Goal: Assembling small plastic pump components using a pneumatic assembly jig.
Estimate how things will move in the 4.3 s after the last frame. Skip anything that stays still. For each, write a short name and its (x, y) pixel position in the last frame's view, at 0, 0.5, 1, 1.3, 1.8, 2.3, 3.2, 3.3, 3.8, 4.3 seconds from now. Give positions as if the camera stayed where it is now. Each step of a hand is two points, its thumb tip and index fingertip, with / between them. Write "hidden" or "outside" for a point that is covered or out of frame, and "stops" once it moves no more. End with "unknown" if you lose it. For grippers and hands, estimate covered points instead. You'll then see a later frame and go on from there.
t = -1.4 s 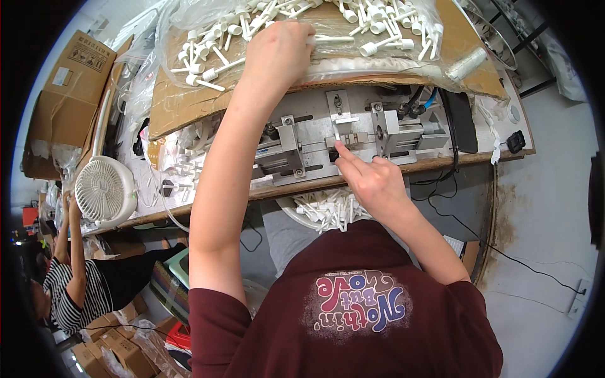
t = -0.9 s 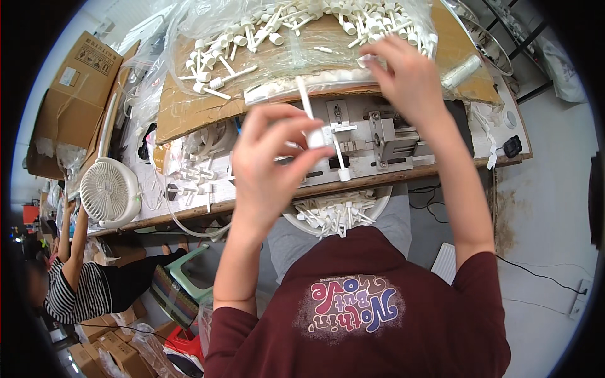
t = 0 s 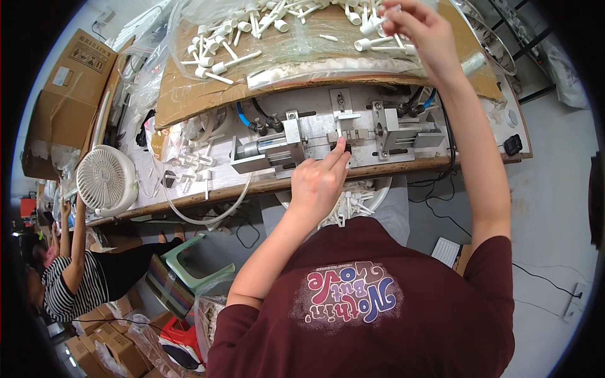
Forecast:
white plastic pump stem with cap: (339, 131) (342, 169) hidden hidden hidden hidden hidden hidden hidden hidden
small white plastic rod: (382, 22) (391, 121) (357, 184) hidden hidden hidden hidden hidden hidden hidden
white plastic pump stem with cap: hidden (340, 153) (346, 184) (346, 183) (337, 152) (340, 136) hidden hidden hidden hidden
white plastic pump stem with cap: (372, 43) (372, 43) (372, 43) (372, 43) (375, 45) (357, 65) (342, 130) (342, 130) (342, 185) hidden
white plastic pump stem with cap: (395, 49) (395, 49) (395, 49) (395, 49) (395, 49) (395, 49) (411, 48) (417, 43) (347, 134) (341, 135)
left hand: (345, 171)/(346, 156) (330, 142)/(347, 142) (341, 150)/(331, 178) (347, 154)/(335, 171) (341, 179)/(342, 160) (345, 171)/(346, 157) (387, 45)/(388, 44) (387, 43)/(391, 40) (344, 166)/(348, 149) (340, 174)/(343, 161)
right hand: (390, 15)/(385, 12) (384, 124)/(373, 117) (359, 190)/(363, 182) (355, 186)/(360, 182) (372, 51)/(381, 40) (360, 85)/(364, 71) (349, 167)/(348, 160) (348, 167)/(348, 159) (402, 29)/(403, 19) (383, 38)/(374, 21)

